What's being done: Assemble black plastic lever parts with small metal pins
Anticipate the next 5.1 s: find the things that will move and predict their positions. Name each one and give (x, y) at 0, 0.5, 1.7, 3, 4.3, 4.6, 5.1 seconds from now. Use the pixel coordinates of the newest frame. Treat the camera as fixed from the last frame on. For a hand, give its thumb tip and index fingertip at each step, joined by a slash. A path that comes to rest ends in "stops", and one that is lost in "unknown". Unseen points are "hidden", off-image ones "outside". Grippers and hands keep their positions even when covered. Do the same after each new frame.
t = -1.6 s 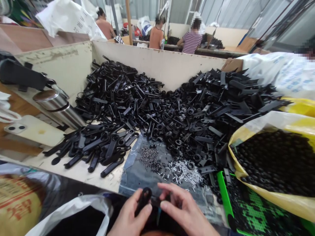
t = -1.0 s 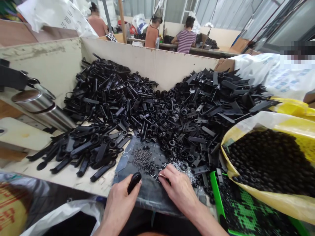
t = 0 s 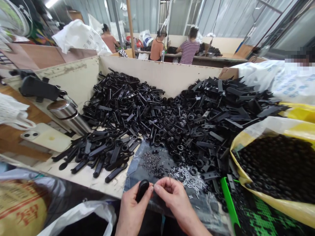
black plastic lever with ring end: (141, 192) (138, 191) (152, 195) (154, 202) (158, 202) (159, 200) (159, 199)
left hand: (153, 186)/(152, 191) (153, 184)/(150, 189) (164, 190)/(162, 196) (169, 200)/(166, 212) (163, 205)/(163, 198) (163, 208)/(165, 203) (158, 208)/(164, 201)
right hand: (154, 184)/(155, 191) (169, 188)/(163, 187) (167, 189)/(164, 192) (170, 205)/(168, 207) (166, 202)/(163, 201) (166, 199)/(163, 200) (165, 199)/(164, 208)

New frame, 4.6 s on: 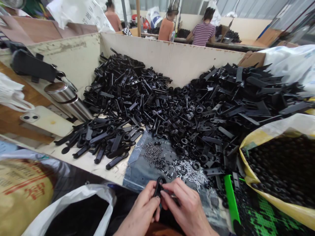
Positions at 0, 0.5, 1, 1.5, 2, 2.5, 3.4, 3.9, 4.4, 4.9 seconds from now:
black plastic lever with ring end: (158, 190) (158, 189) (157, 188) (157, 187) (155, 188) (156, 188) (155, 183) stops
thin metal pick tool: hidden hidden hidden hidden hidden (165, 189) (167, 177) (168, 177) (167, 177) hidden
left hand: (162, 197)/(164, 193) (157, 197)/(163, 191) (158, 196)/(162, 192) (158, 194)/(161, 190) (160, 191)/(160, 191) (160, 185)/(161, 190) (160, 180)/(160, 181) (162, 180)/(161, 182) unknown
right hand: (166, 190)/(163, 190) (165, 190)/(163, 198) (162, 188)/(163, 197) (163, 186)/(161, 192) (163, 192)/(159, 190) (162, 186)/(161, 190) (170, 189)/(160, 185) (171, 187)/(160, 183) (170, 190)/(161, 187) (169, 194)/(160, 189)

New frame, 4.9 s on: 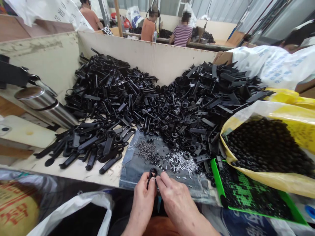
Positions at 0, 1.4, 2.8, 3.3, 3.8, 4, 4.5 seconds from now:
black plastic lever with ring end: (151, 179) (149, 174) (147, 174) (150, 175) (132, 169) (132, 163) (135, 166)
thin metal pick tool: hidden hidden (165, 172) (160, 172) (154, 172) (152, 172) (145, 177)
flat black plastic cover plate: hidden hidden (150, 177) (152, 178) (135, 175) (137, 168) (135, 170)
left hand: (157, 176)/(156, 178) (149, 170)/(153, 164) unknown
right hand: (165, 187)/(157, 183) (184, 130)/(182, 130) (151, 171)/(154, 177) (150, 174)/(154, 171) (138, 175)/(140, 162) (137, 181)/(139, 172) (136, 180)/(130, 170)

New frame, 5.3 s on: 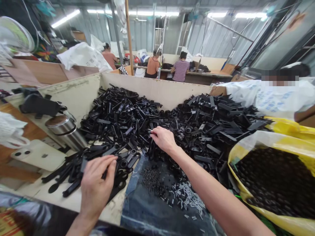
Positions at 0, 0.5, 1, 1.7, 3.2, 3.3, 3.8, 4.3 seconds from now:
black plastic lever with ring end: (102, 168) (111, 151) stops
black plastic lever with ring end: (152, 135) (165, 191) (154, 199) (156, 216) (160, 220) (160, 220) (160, 235) (150, 231)
small black plastic ring: hidden hidden (179, 172) (159, 207) (163, 212) (163, 212) (163, 228) (154, 223)
left hand: (115, 161)/(117, 158) (166, 187)/(164, 178) (162, 191)/(157, 181) (164, 214)/(165, 203) (170, 214)/(169, 209) (169, 215)/(169, 210) (160, 235)/(167, 222) outside/(158, 223)
right hand: (152, 134)/(151, 134) (166, 187)/(164, 193) (180, 173)/(176, 166) (164, 206)/(161, 205) (167, 209)/(165, 214) (167, 210)/(165, 214) (167, 227)/(168, 225) (157, 217)/(153, 215)

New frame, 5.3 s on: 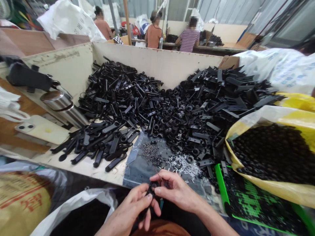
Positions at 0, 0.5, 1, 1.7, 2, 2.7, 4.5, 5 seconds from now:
black plastic lever with ring end: (150, 195) (145, 181) (148, 177) (157, 179) (153, 179) (145, 183) (152, 179) (154, 181)
thin metal pick tool: hidden hidden (165, 167) (166, 181) hidden hidden hidden hidden
small black plastic ring: (154, 187) (148, 175) (151, 173) hidden hidden hidden hidden hidden
left hand: (154, 192)/(155, 190) (155, 180)/(150, 178) (150, 175)/(151, 181) (151, 180)/(158, 179) (151, 179)/(157, 178) (155, 179)/(155, 185) (158, 176)/(164, 177) (158, 188)/(159, 177)
right hand: (154, 191)/(150, 184) (173, 169)/(173, 173) (167, 169)/(167, 174) (169, 180)/(168, 185) (168, 180)/(165, 183) (162, 182)/(160, 187) (166, 180)/(164, 180) (162, 181)/(159, 181)

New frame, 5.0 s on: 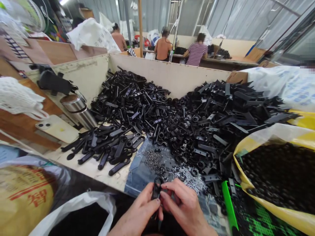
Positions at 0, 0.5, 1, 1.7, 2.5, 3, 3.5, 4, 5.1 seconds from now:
black plastic lever with ring end: (157, 190) (158, 189) (155, 192) (153, 193) (152, 191) (154, 193) (155, 187) (155, 180) (150, 176)
flat black plastic cover plate: hidden hidden hidden hidden hidden hidden hidden (217, 179) (157, 180)
left hand: (160, 198)/(162, 186) (159, 199)/(155, 183) (158, 194)/(160, 197) (156, 192)/(156, 201) (158, 191)/(156, 198) (153, 195)/(154, 188) unknown
right hand: (165, 191)/(162, 191) (165, 189)/(163, 192) (163, 197)/(157, 196) (167, 209)/(159, 209) (164, 202)/(158, 210) (167, 207)/(163, 213) (208, 200)/(198, 201) (208, 176)/(205, 176) (165, 190)/(160, 181)

